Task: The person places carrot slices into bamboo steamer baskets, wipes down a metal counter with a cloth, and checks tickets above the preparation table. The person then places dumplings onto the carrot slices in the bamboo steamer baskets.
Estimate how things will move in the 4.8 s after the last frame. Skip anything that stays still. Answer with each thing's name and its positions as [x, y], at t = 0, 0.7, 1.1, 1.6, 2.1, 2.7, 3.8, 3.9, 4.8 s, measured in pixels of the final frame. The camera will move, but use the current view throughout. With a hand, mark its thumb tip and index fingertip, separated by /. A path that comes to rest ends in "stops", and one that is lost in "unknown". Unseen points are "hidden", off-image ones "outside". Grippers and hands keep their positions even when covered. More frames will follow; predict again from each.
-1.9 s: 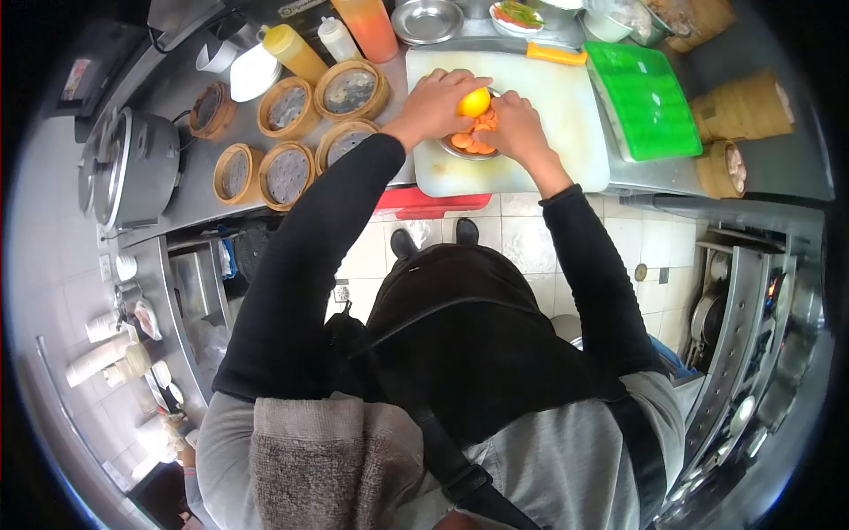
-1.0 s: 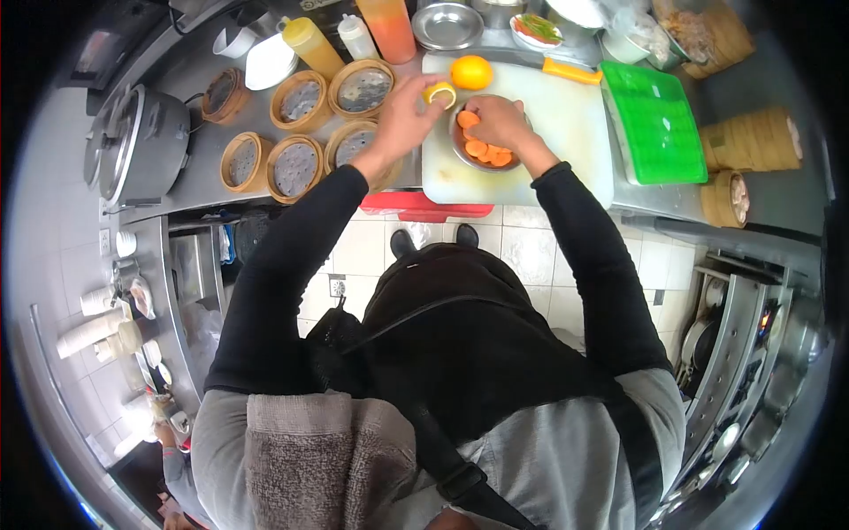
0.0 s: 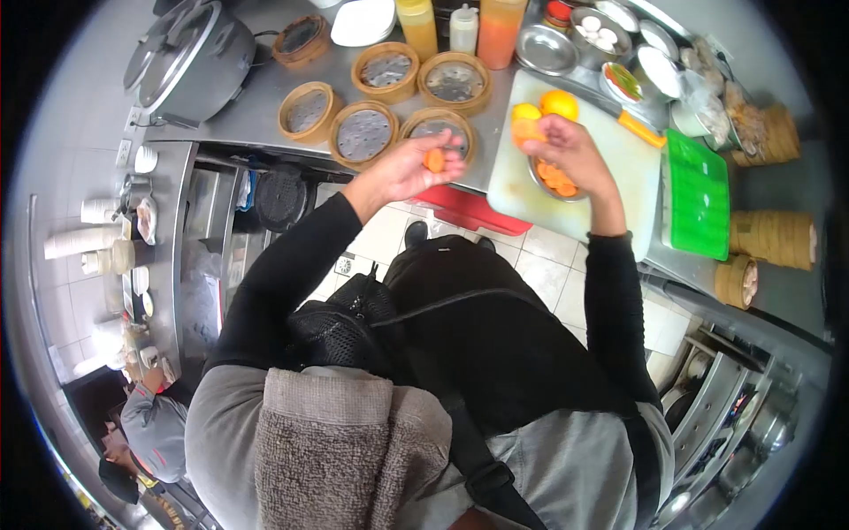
handful of carrot slices: [435, 160] [406, 126] [397, 120] [393, 117] [382, 128] [337, 95] [386, 124] [371, 126] [405, 109]
left hand: [446, 132]/[458, 142] [399, 122]/[410, 120] [390, 113]/[391, 113] [382, 104]/[387, 107] [377, 110]/[391, 110] [331, 80]/[334, 82] [379, 109]/[389, 116] [373, 106]/[390, 110] [403, 95]/[415, 95]
right hand: [530, 143]/[531, 131] [413, 121]/[419, 113] [420, 115]/[425, 112] [421, 121]/[426, 117] [422, 132]/[428, 133] [368, 150]/[374, 144] [388, 118]/[390, 112] [423, 122]/[427, 117] [430, 84]/[431, 84]

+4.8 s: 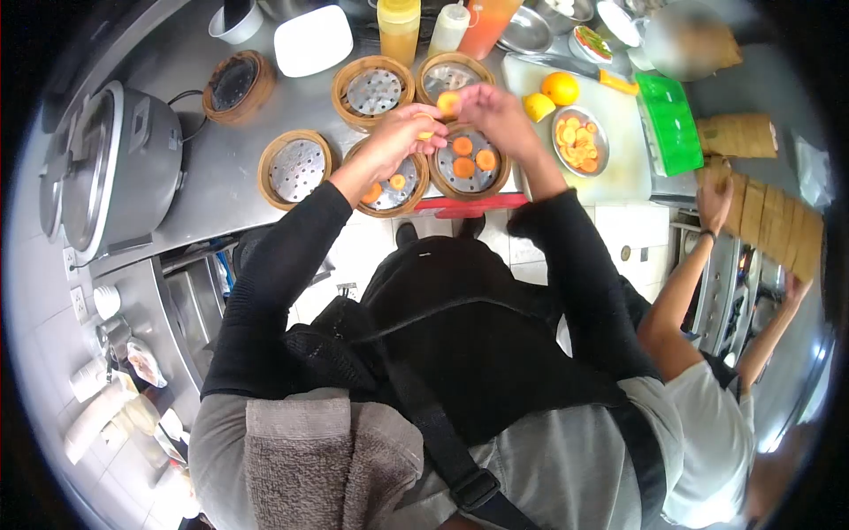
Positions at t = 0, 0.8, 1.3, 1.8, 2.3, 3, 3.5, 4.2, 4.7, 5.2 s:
bamboo steamer basket: hidden hidden hidden hidden hidden [585, 58] [613, 94] [549, 70] [197, 202] [188, 209]
bamboo steamer basket: hidden hidden hidden hidden hidden hidden [732, 88] [750, 78] [247, 134] [231, 159]
handful of carrot slices: [426, 134] [447, 79] [453, 88] stops
left hand: [434, 122]/[441, 118] [434, 73]/[434, 72] [467, 83]/[467, 71] [311, 281]/[282, 281] [361, 262]/[343, 271] [599, 29]/[594, 21] [612, 91]/[613, 53] [560, 51]/[540, 19] [202, 233]/[194, 224] [185, 237]/[170, 225]
right hand: [460, 103]/[456, 101] [477, 80]/[479, 77] [701, 15]/[699, 21] [725, 55]/[742, 67] [746, 84]/[755, 85] [731, 66]/[735, 68] [738, 89]/[747, 97] [768, 107]/[759, 86] [273, 147]/[273, 122] [219, 88]/[231, 65]

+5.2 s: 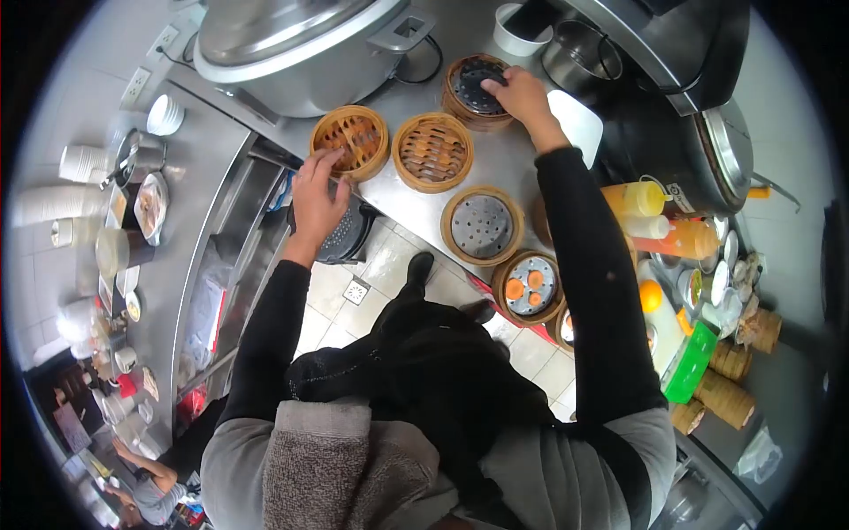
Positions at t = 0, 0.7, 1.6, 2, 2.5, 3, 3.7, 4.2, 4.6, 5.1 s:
perforated round steamer liner: [479, 85] [478, 67] [296, 131] [260, 164] [518, 228] [680, 339] [625, 326] [471, 90] [494, 75] [486, 67]
left hand: [342, 178]/[341, 154] [404, 113]/[423, 116] [293, 135]/[307, 119] [254, 169]/[250, 153] [483, 217]/[487, 195] [527, 310]/[527, 302] [606, 361]/[605, 338] [494, 99]/[473, 77] [507, 110]/[519, 74] [637, 337]/[649, 326]
right hand: [482, 83]/[502, 74] [472, 75]/[484, 69] [352, 176]/[348, 143] [340, 181]/[360, 157] [549, 262]/[558, 244] [683, 353]/[685, 350] [650, 341]/[649, 326] [602, 357]/[605, 345] [627, 379]/[629, 376] [633, 359]/[645, 350]

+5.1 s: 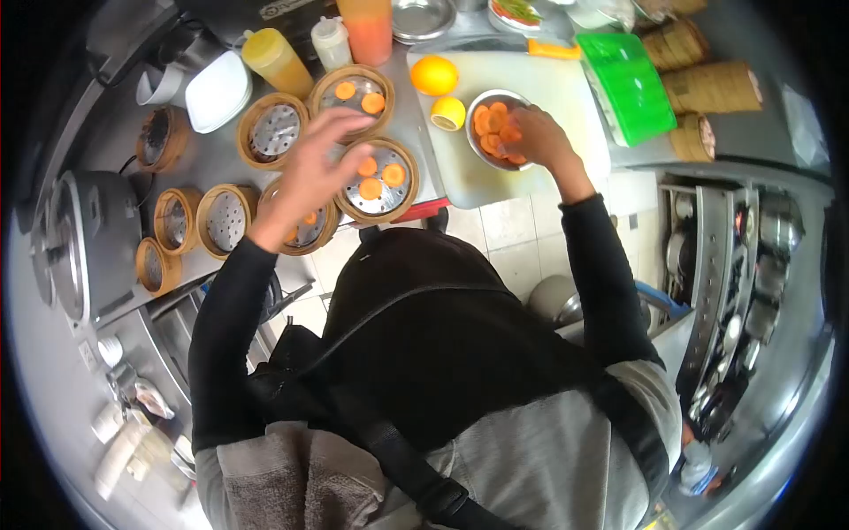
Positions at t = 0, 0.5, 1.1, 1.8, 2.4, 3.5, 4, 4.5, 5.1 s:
handful of carrot slices: hidden [497, 116] [390, 157] [254, 177] [237, 163] hidden [280, 122] [273, 130] [273, 130]
left hand: [368, 147]/[369, 121] [472, 139]/[466, 126] [388, 151]/[401, 137] [237, 179]/[235, 176] [215, 171]/[223, 162] [260, 145]/[259, 148] [268, 124]/[266, 119] [411, 119]/[419, 126] [390, 115]/[406, 105]
right hand: [504, 144]/[515, 122] [500, 131]/[509, 119] [404, 154]/[403, 139] [251, 170]/[251, 165] [241, 150]/[246, 140] [282, 130]/[281, 118] [298, 137]/[302, 133] [512, 131]/[506, 110] [419, 113]/[407, 96]

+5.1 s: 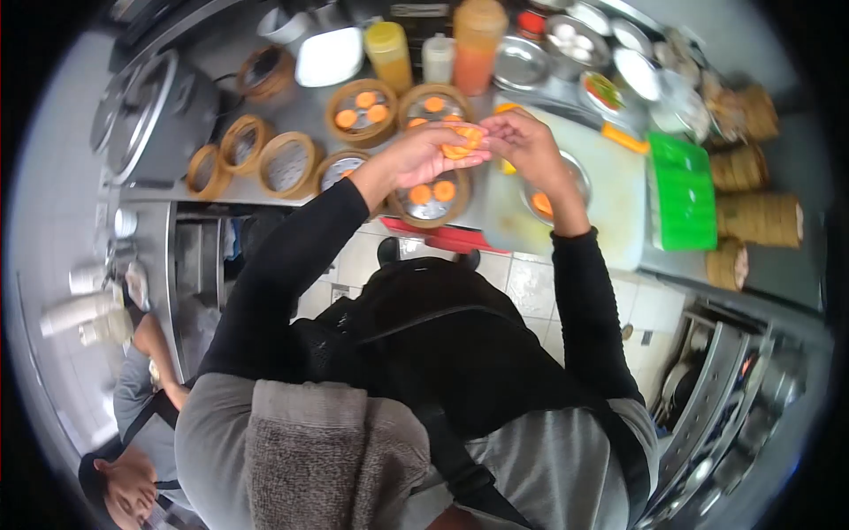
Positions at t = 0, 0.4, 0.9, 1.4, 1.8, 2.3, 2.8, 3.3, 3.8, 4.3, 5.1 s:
handful of carrot slices: [462, 142] [335, 136] [274, 143] [271, 154] [260, 161] [243, 163] [226, 165] [249, 146] stops
left hand: [463, 133]/[479, 132] [330, 137]/[337, 129] [265, 153]/[263, 150] [255, 160]/[265, 149] [244, 162]/[253, 151] [224, 164]/[233, 157] [210, 166]/[217, 161] [229, 156]/[228, 155] [202, 144]/[201, 143] [212, 138]/[228, 143] [537, 171]/[536, 187]
right hand: [487, 142]/[483, 125] [346, 133]/[346, 125] [278, 132]/[280, 136] [268, 154]/[274, 154] [259, 159]/[267, 154] [238, 159]/[248, 156] [213, 155]/[225, 152] [244, 145]/[253, 140] [234, 158]/[241, 159] [250, 159]/[249, 148] [556, 190]/[554, 178]

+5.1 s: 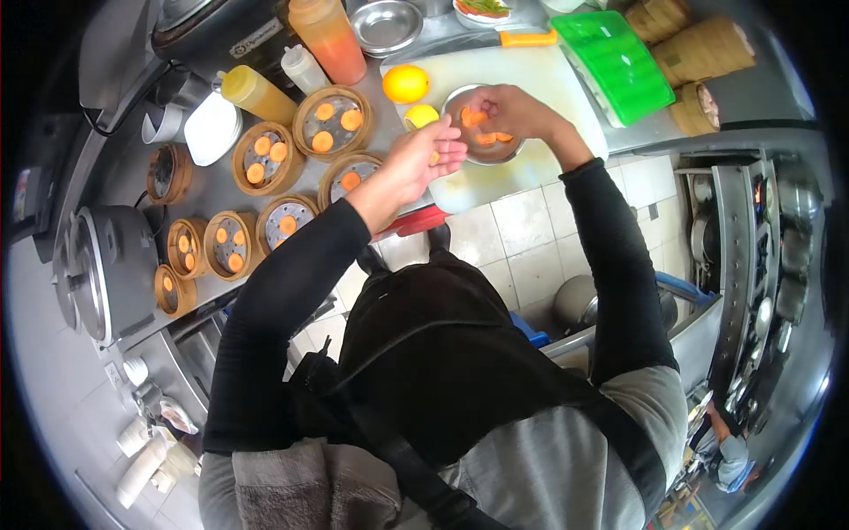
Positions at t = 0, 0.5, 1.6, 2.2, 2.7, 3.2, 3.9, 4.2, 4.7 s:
whole orange: [406, 83] [406, 83] [406, 83] [406, 83] [406, 83] [406, 83] [406, 83] [406, 83] [491, 76]
handful of carrot slices: [474, 118] [432, 128] [176, 361] [179, 339] [184, 332] [189, 322] [465, 144] hidden hidden
left hand: [448, 119]/[458, 135] [443, 100]/[440, 112] [164, 369]/[166, 344] [169, 343]/[173, 330] [185, 327]/[188, 325] [175, 310]/[186, 298] [416, 115]/[446, 122] [430, 135]/[421, 102] [431, 116]/[418, 91]
right hand: [482, 126]/[473, 115] [505, 129]/[510, 120] [152, 306]/[149, 304] [157, 314]/[156, 311] [157, 304]/[156, 298] [194, 322]/[185, 320] [463, 154]/[458, 139] [452, 89]/[457, 66] [477, 74]/[486, 58]

